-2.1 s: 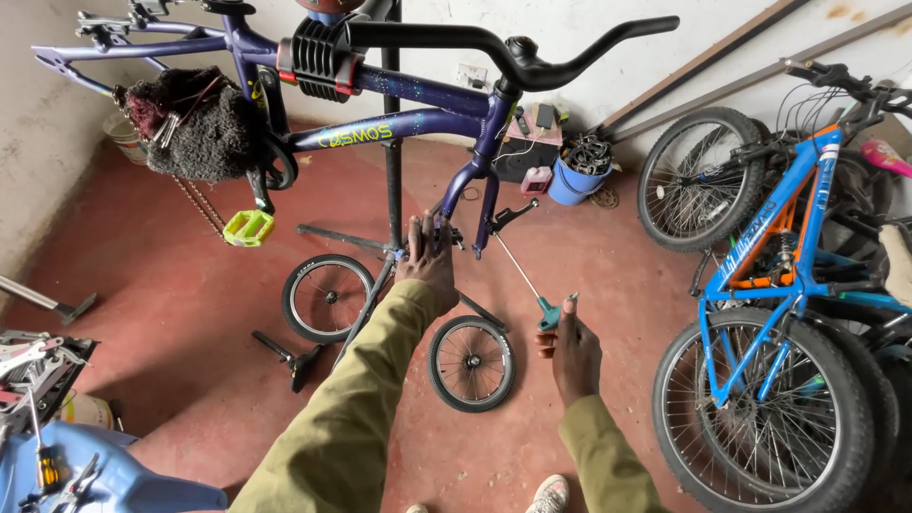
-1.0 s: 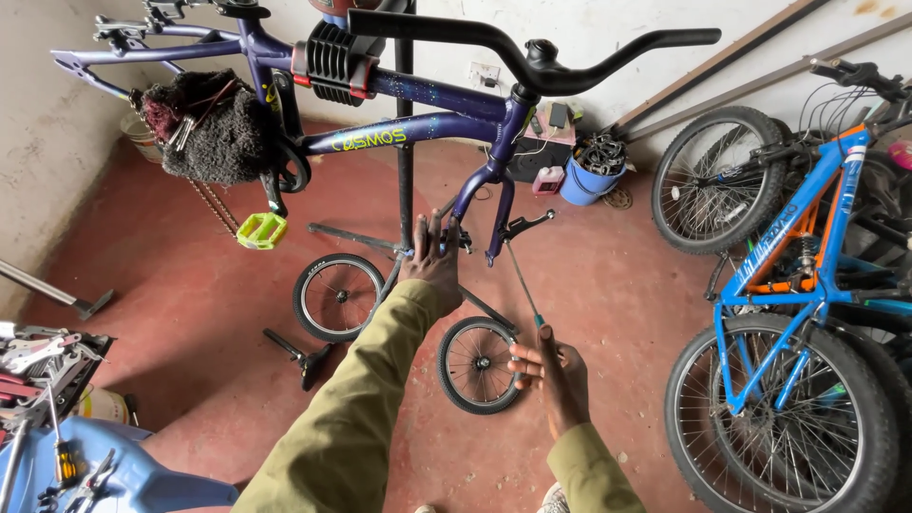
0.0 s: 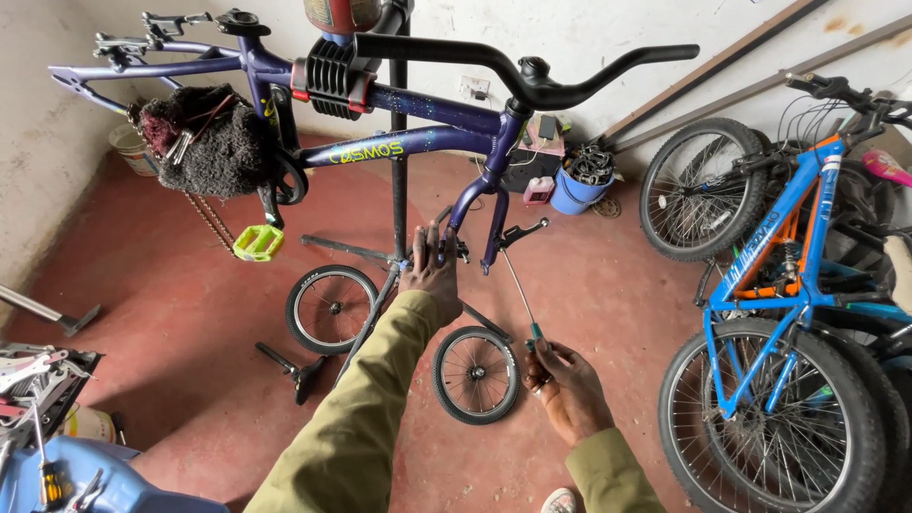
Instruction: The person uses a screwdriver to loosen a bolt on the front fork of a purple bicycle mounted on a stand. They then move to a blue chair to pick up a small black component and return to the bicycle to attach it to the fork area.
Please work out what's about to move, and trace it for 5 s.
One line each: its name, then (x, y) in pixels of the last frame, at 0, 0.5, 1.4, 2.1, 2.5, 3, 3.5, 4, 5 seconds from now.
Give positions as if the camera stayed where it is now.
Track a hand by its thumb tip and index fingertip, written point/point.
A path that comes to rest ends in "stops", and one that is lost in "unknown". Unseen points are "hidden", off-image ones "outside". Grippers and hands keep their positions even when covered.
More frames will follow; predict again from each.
left hand: (446, 296)/(450, 229) (461, 307)/(449, 230) (451, 296)/(448, 226) (453, 296)/(447, 226) (451, 296)/(447, 226) (466, 305)/(448, 229) (467, 306)/(448, 232) (468, 307)/(451, 231) (447, 291)/(445, 230)
right hand: (541, 347)/(535, 347) (591, 317)/(557, 349) (531, 332)/(525, 349) (540, 328)/(534, 346) (540, 323)/(523, 363) (580, 305)/(539, 347) (573, 294)/(542, 331) (554, 298)/(528, 303) (514, 317)/(519, 314)

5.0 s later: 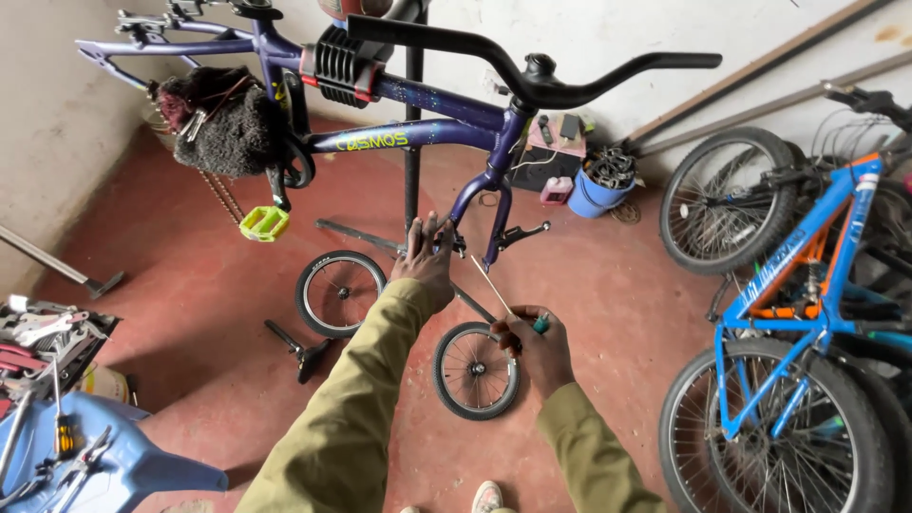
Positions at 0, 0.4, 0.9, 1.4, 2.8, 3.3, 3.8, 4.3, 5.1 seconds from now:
green T-handle screwdriver: (510, 313) (496, 323) (473, 318) (463, 317) (481, 330) (485, 332) (487, 336) (488, 336) (497, 334)
left hand: (442, 285)/(446, 224) (468, 278)/(447, 217) (457, 272)/(445, 218) (456, 274)/(444, 214) (465, 281)/(469, 264) (462, 286)/(470, 262) (455, 289)/(470, 261) stops
right hand: (505, 316)/(511, 313) (498, 335)/(490, 330) (471, 327)/(469, 320) (462, 328)/(461, 322) (505, 332)/(484, 346) (491, 327)/(480, 364) (494, 344)/(498, 350) (462, 364)/(509, 356) (521, 348)/(506, 364)

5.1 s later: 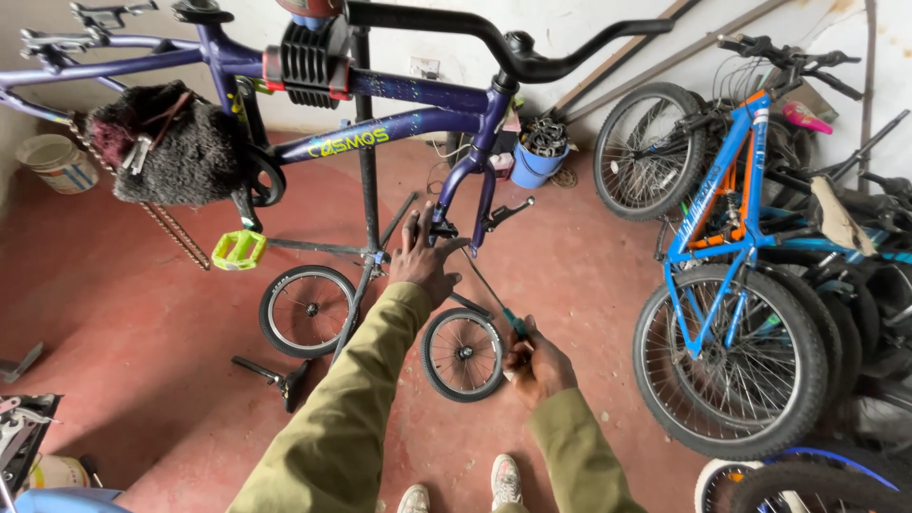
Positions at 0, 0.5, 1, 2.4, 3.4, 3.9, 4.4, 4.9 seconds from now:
green T-handle screwdriver: (506, 309) (497, 309) (493, 308) (505, 308) (517, 307) (522, 307) (530, 300) (515, 306)
left hand: (460, 276)/(467, 242) (447, 258)/(445, 213) (418, 217)/(417, 225) (428, 226)/(446, 234) (435, 230)/(452, 234) (435, 239)/(450, 239) (440, 238)/(459, 239) (433, 233)/(453, 234)
right hand: (531, 316)/(521, 335) (520, 307)/(482, 342) (511, 309)/(505, 334) (546, 305)/(514, 328) (527, 307)/(526, 324) (544, 327)/(532, 325) (570, 285)/(548, 311) (510, 325)/(555, 321)

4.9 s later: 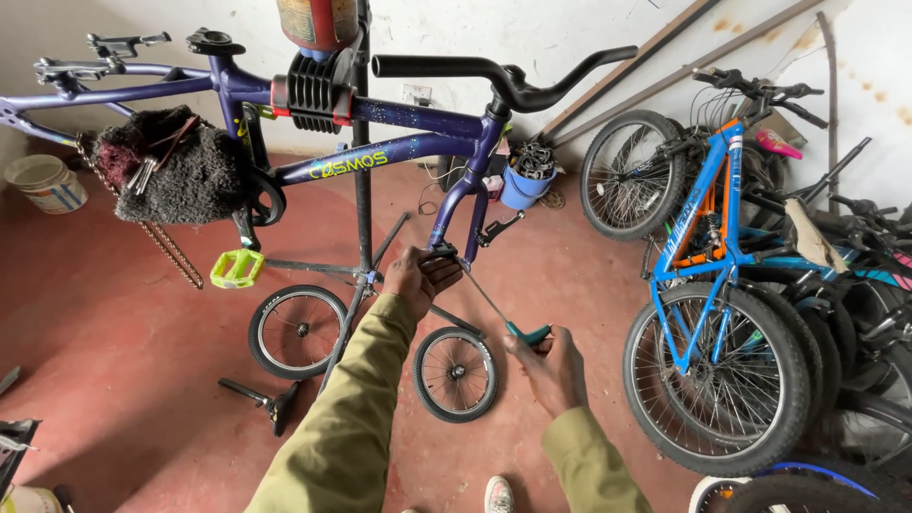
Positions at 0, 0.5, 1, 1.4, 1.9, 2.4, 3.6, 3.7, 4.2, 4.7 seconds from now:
right hand: (503, 340)/(547, 337) (528, 316)/(514, 360) (533, 317)/(516, 338) (497, 341)/(515, 340) (507, 336)/(490, 360) (526, 330)/(515, 340) (518, 334)/(527, 342) (508, 330)/(525, 337) (535, 322)/(514, 354) (509, 342)/(533, 325)

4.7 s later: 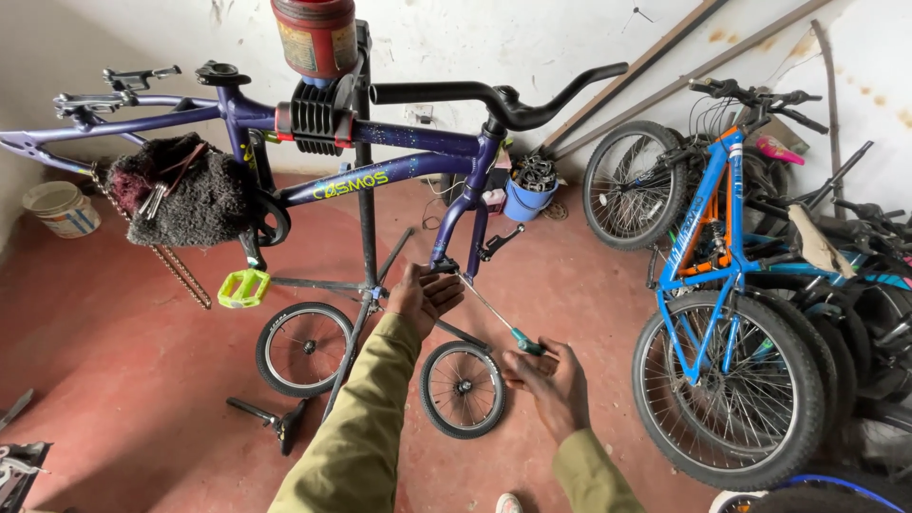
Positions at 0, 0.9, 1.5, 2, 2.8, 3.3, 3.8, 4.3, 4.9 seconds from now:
green T-handle screwdriver: (513, 331) (503, 339) (509, 336) (506, 334) (507, 332) (495, 331) (482, 338) stops
left hand: (424, 266)/(443, 272) (419, 266)/(442, 278) (429, 267)/(440, 278) (419, 264)/(444, 272) (425, 267)/(447, 271) (417, 259)/(442, 267) (418, 259)/(441, 269) (408, 252)/(438, 269) (426, 259)/(417, 281)
right hand: (509, 356)/(534, 338) (525, 360)/(506, 357) (528, 343)/(542, 347) (518, 357)/(512, 360) (532, 337)/(529, 356) (527, 336)/(493, 356) (476, 372)/(505, 346) (504, 349)/(494, 354) (507, 346)/(481, 363)

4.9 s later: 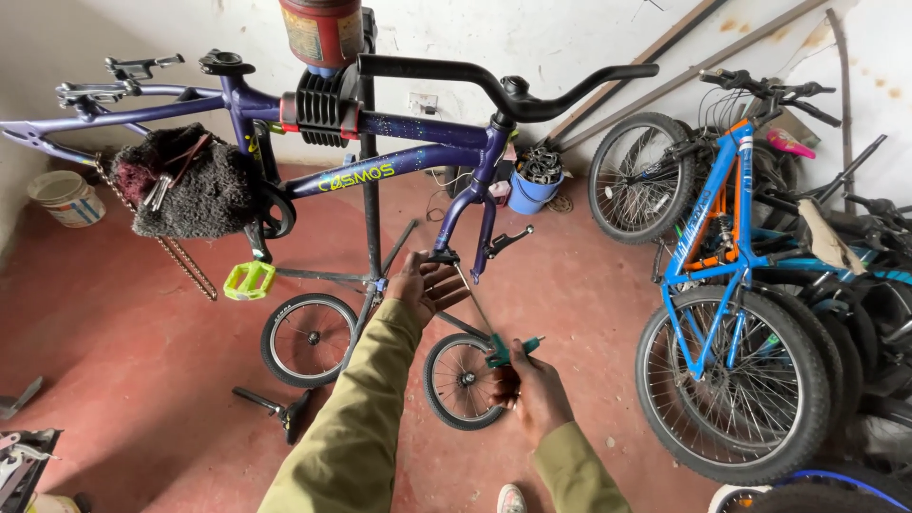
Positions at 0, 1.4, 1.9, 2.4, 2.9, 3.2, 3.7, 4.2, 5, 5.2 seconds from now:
left hand: (435, 254)/(426, 276) (425, 253)/(447, 263) (427, 253)/(443, 260) (426, 251)/(449, 264) (420, 245)/(448, 264) (429, 251)/(439, 264) (433, 249)/(423, 274) (424, 250)/(425, 268) (424, 244)/(434, 262) (429, 248)/(442, 262)
right hand: (516, 342)/(490, 359) (534, 329)/(509, 348) (533, 333)/(494, 337) (503, 338)/(527, 350) (502, 341)/(484, 382) (497, 345)/(492, 360) (494, 371)/(490, 368) (508, 344)/(486, 357) (492, 341)/(473, 382) (500, 350)/(479, 352)

